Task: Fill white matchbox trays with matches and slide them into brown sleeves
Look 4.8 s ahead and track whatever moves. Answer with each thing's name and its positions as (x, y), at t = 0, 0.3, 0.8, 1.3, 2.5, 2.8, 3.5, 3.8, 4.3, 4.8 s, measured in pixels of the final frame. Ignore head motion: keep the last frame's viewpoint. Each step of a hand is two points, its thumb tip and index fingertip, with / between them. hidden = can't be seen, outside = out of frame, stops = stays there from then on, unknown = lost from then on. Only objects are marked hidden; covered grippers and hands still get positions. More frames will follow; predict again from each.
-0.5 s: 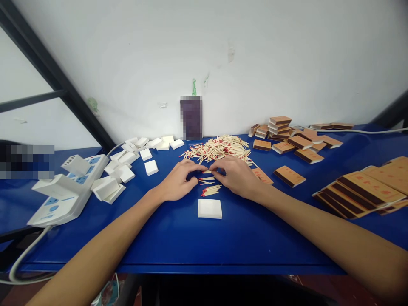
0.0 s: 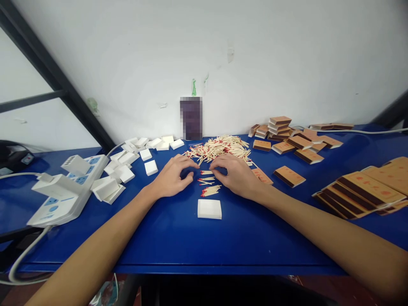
left hand: (193, 173)/(199, 170) (192, 173)/(196, 173) (188, 167)/(190, 162) (186, 166)/(188, 164) (196, 179)/(203, 181) (197, 180)/(205, 182) (191, 172)/(200, 162) (192, 171)/(198, 167) (200, 176)/(203, 171) (190, 170)/(198, 168)
right hand: (214, 169)/(211, 173) (211, 173)/(209, 171) (209, 180)/(207, 184) (212, 175)/(205, 176) (214, 173)/(204, 176) (214, 175)/(204, 179) (214, 172)/(202, 164) (212, 173)/(203, 168) stops

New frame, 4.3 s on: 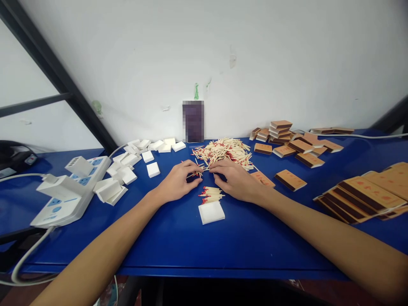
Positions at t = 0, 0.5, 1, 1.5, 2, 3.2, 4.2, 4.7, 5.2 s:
left hand: (202, 179)/(205, 173) (193, 173)/(200, 170) (194, 169)/(199, 168) (200, 178)/(209, 178) (198, 188)/(207, 192) (197, 171)/(196, 172) (199, 177)/(205, 172) (200, 175)/(204, 175) (199, 176)/(206, 179)
right hand: (215, 175)/(206, 173) (216, 175)/(205, 173) (216, 175)/(210, 180) (216, 177)/(209, 174) (212, 177)/(209, 169) (214, 177)/(208, 177) (214, 178)/(208, 177) (213, 178)/(209, 179) (214, 178)/(211, 179)

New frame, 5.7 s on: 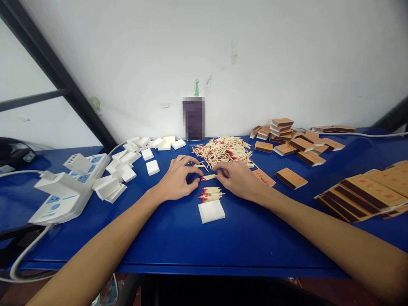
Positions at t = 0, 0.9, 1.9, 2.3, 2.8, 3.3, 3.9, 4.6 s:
left hand: (198, 179)/(204, 177) (186, 166)/(191, 165) (190, 169)/(191, 170) (191, 170)/(191, 171) (199, 168)/(198, 170) (198, 166)/(198, 167) (197, 170)/(202, 168) (195, 171)/(201, 167)
right hand: (219, 171)/(213, 174) (215, 176)/(210, 177) (207, 167)/(207, 169) (210, 168)/(210, 172) (215, 171)/(214, 175) (212, 177)/(211, 181) (212, 184)/(214, 187) (212, 182)/(213, 187)

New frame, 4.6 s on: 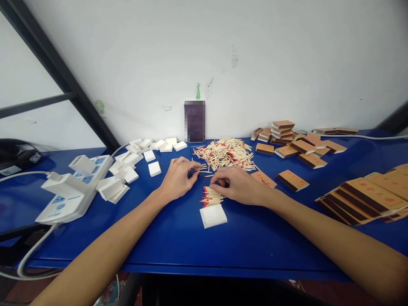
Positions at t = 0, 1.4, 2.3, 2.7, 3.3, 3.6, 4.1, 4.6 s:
left hand: (197, 172)/(202, 169) (191, 175)/(202, 179) (198, 175)/(201, 176) (199, 172)/(197, 175) (201, 175)/(207, 175) (200, 175)/(207, 176) (197, 174)/(205, 174) (200, 177)/(203, 179)
right hand: (213, 184)/(214, 188) (217, 177)/(215, 179) (219, 175)/(220, 178) (217, 173)/(218, 177) (212, 170)/(213, 173) (208, 172)/(205, 172) (214, 175)/(211, 179) (220, 183)/(209, 182)

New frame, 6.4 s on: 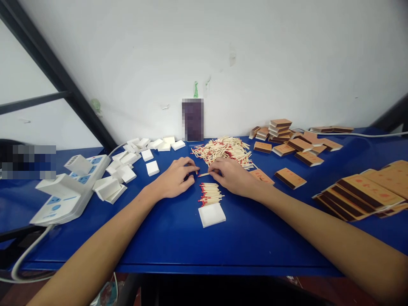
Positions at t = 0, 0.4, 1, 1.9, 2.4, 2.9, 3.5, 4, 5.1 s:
left hand: (193, 176)/(201, 170) (190, 176)/(201, 173) (192, 176)/(202, 171) (189, 168)/(195, 165) (194, 169)/(200, 171) (197, 173)/(208, 173) (186, 168)/(198, 167) (188, 170)/(198, 169) (196, 183)/(203, 180)
right hand: (213, 171)/(210, 176) (212, 173)/(203, 173) (209, 173)/(205, 177) (210, 174)/(204, 175) (207, 175)/(202, 176) (220, 167)/(212, 165) (216, 161)/(213, 164) (214, 161)/(212, 164) (218, 176)/(208, 180)

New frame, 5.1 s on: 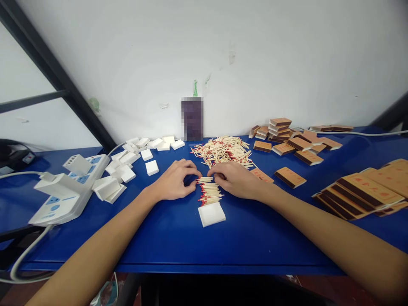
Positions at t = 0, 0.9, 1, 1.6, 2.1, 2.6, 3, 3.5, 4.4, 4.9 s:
white matchbox tray: (212, 214) (212, 214) (212, 214) (212, 214) (212, 214) (210, 213) (199, 196) (204, 200) stops
small bunch of red-tipped matches: (210, 192) (210, 192) (210, 190) (209, 184) (208, 183) (212, 180) (211, 180) (208, 200) (206, 197) (206, 196)
left hand: (196, 182)/(202, 179) (199, 184)/(205, 180) (199, 185)/(204, 181) (208, 193)/(203, 183) (204, 189)/(202, 183) (210, 226)/(205, 208) (200, 207)/(191, 193) (209, 212)/(197, 198) (212, 203)/(203, 201) (211, 201)/(207, 203)
right hand: (217, 175)/(208, 179) (211, 206)/(202, 182) (210, 201)/(202, 182) (208, 189)/(207, 183) (209, 186)/(205, 185) (210, 183)/(206, 182) (213, 184)/(209, 184) (207, 203)/(203, 208) (213, 201)/(216, 201) (213, 201)/(216, 199)

